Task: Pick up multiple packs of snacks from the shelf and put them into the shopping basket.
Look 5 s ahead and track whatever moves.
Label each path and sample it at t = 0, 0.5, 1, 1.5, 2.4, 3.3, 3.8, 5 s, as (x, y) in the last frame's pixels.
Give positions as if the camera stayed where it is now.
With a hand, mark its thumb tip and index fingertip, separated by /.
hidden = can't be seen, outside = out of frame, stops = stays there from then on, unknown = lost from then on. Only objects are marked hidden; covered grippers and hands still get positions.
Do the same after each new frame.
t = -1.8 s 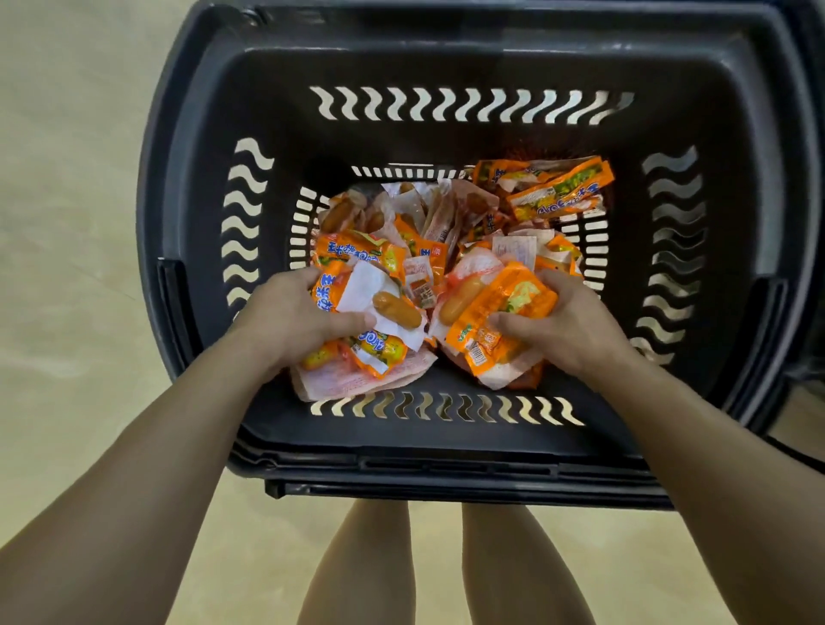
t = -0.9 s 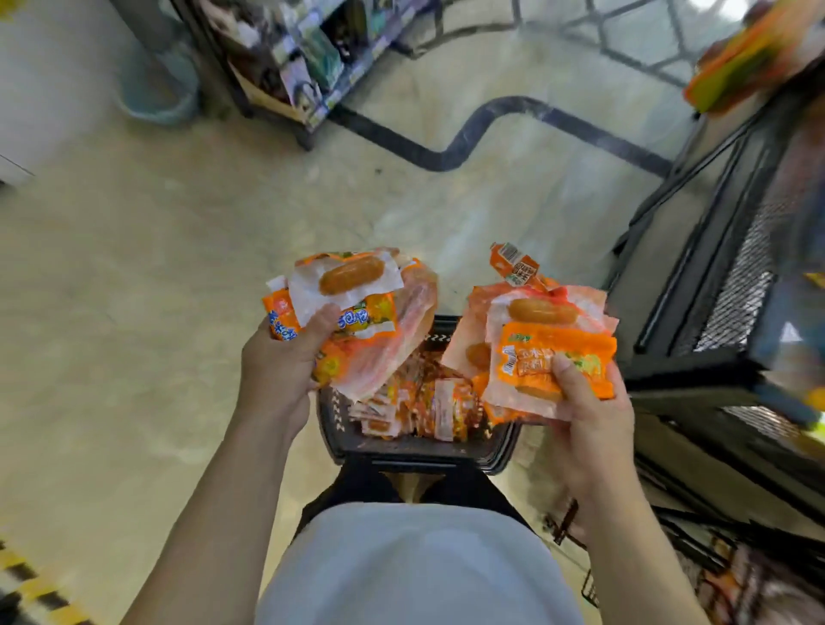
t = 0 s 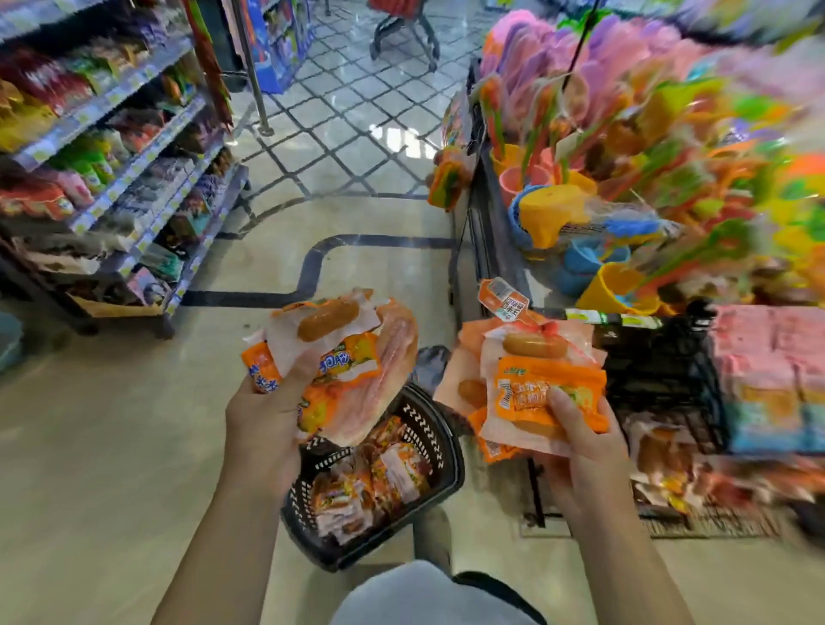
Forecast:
bunch of orange sausage snack packs: (339, 362) (589, 503) outside outside outside outside outside outside
bunch of orange sausage snack packs: (526, 380) outside outside outside outside outside outside outside
left hand: (315, 352)/(305, 342) (593, 495)/(560, 460) outside outside outside outside/(812, 437) outside/(807, 423) outside
right hand: (550, 394)/(555, 373) outside outside outside outside outside outside outside

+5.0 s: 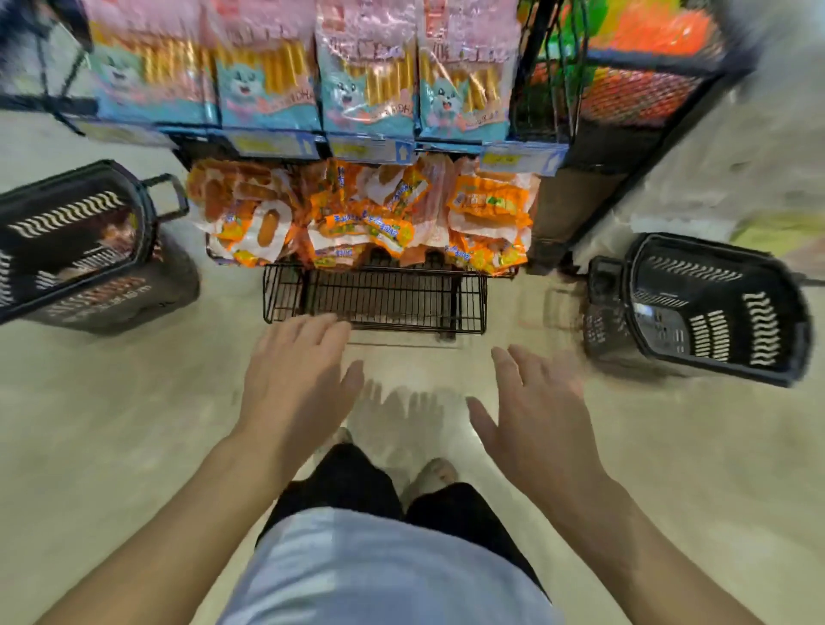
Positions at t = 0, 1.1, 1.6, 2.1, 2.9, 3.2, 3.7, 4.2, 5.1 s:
left hand: (353, 364)/(339, 332) outside outside outside outside (70, 275)/(57, 258) (81, 292)/(75, 269) (79, 289)/(68, 278) (76, 301)/(70, 296)
right hand: (477, 411)/(508, 367) outside/(58, 376) outside outside outside/(18, 198) (89, 266)/(103, 241) (119, 274)/(129, 250) (114, 273)/(123, 253) (117, 286)/(114, 271)

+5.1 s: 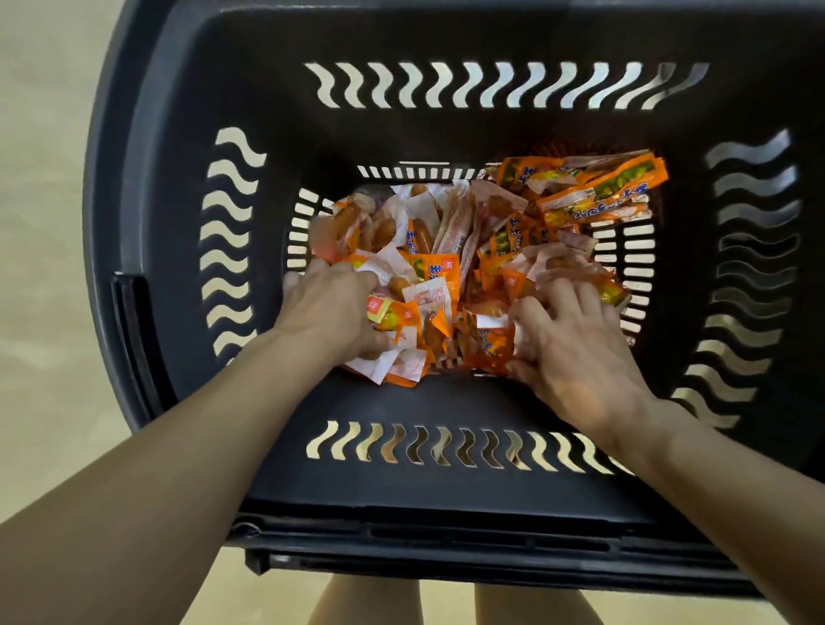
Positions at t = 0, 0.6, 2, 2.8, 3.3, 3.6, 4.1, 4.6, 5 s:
bunch of orange sausage snack packs: (384, 325) (364, 341) hidden hidden hidden hidden hidden outside outside
bunch of orange sausage snack packs: (535, 309) (551, 330) hidden hidden hidden hidden hidden outside outside
left hand: (395, 337)/(371, 285) (379, 315)/(347, 305) unknown
right hand: (510, 367)/(514, 310) (550, 318)/(571, 279) unknown

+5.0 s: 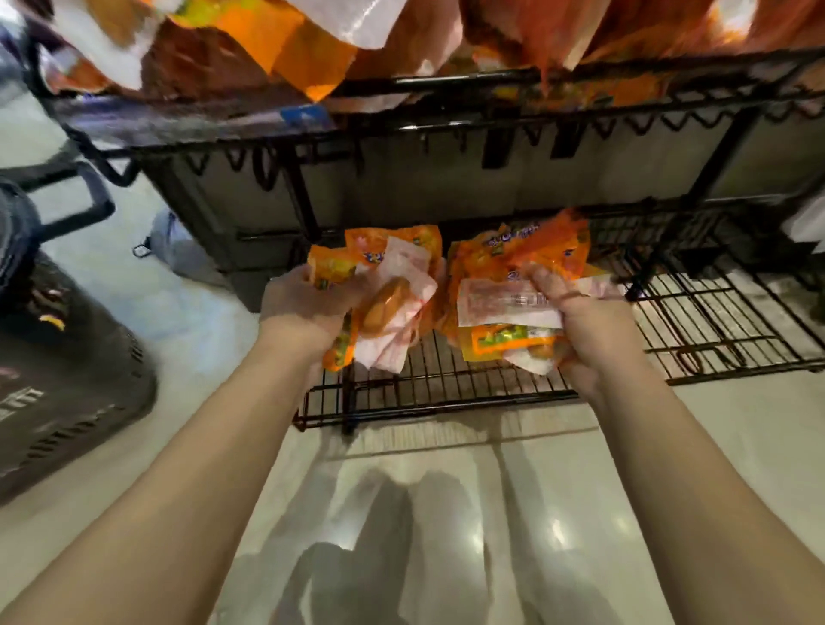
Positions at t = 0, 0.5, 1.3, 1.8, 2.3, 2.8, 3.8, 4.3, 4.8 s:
bunch of orange sausage snack packs: (378, 294) (395, 305) (352, 309) (352, 309) (352, 309) (352, 309) hidden hidden hidden
bunch of orange sausage snack packs: (518, 291) (493, 301) (510, 306) (510, 306) (510, 306) (510, 306) hidden hidden hidden
left hand: (388, 272)/(361, 279) (409, 319)/(390, 274) (383, 390)/(351, 348) unknown
right hand: (526, 277)/(538, 270) (485, 310)/(521, 266) (508, 417)/(539, 361) unknown

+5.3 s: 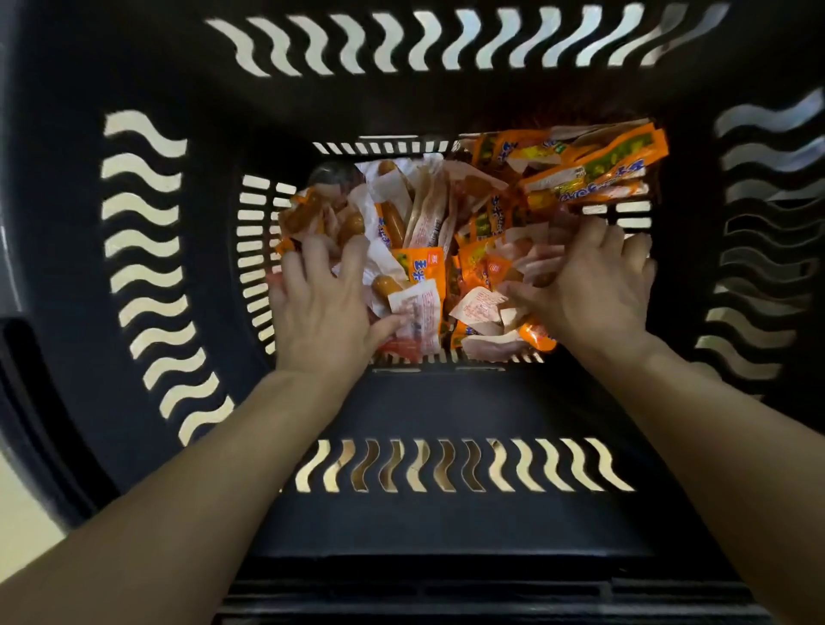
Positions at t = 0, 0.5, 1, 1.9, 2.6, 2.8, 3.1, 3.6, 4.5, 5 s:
bunch of orange sausage snack packs: (387, 299) (390, 303) (391, 319) hidden hidden hidden hidden hidden hidden hidden
bunch of orange sausage snack packs: (509, 290) (513, 296) (547, 334) hidden hidden hidden hidden hidden hidden hidden
left hand: (399, 320)/(352, 245) (428, 337)/(411, 261) (409, 320)/(389, 285) unknown
right hand: (501, 283)/(584, 231) (498, 294)/(529, 256) (545, 297)/(559, 279) unknown

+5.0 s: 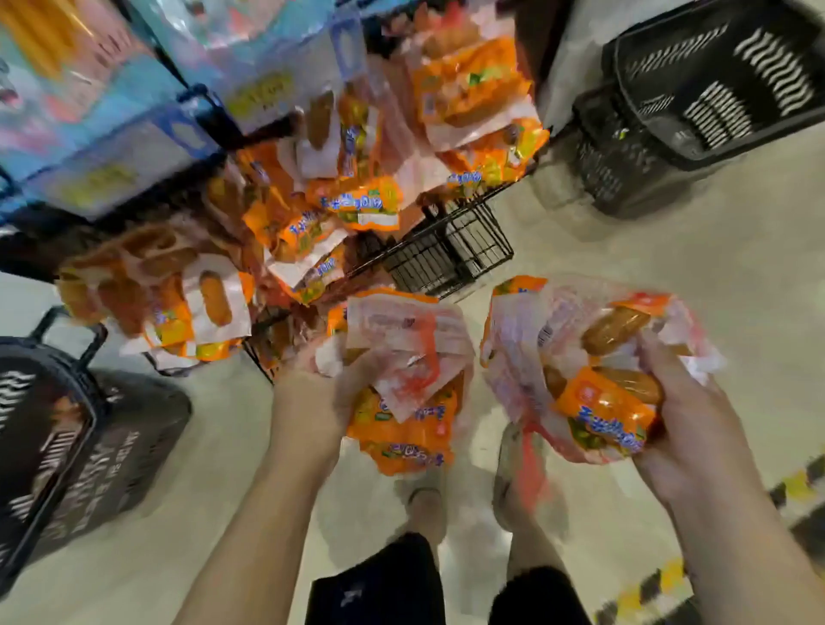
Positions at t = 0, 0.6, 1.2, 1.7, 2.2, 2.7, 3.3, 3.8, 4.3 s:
bunch of orange sausage snack packs: (400, 376) (425, 297) (411, 285) (401, 276) (403, 270) (401, 278) (401, 278) (401, 278) hidden
bunch of orange sausage snack packs: (590, 365) (502, 274) (454, 246) (444, 253) (446, 244) (465, 253) (465, 253) (465, 253) hidden
left hand: (396, 353)/(375, 334) (412, 282)/(402, 277) unknown
right hand: (641, 335)/(625, 324) (516, 250)/(515, 245) (458, 215)/(465, 214) (439, 251)/(455, 218) (436, 252)/(445, 217) (505, 377)/(517, 349) outside/(801, 417) outside outside

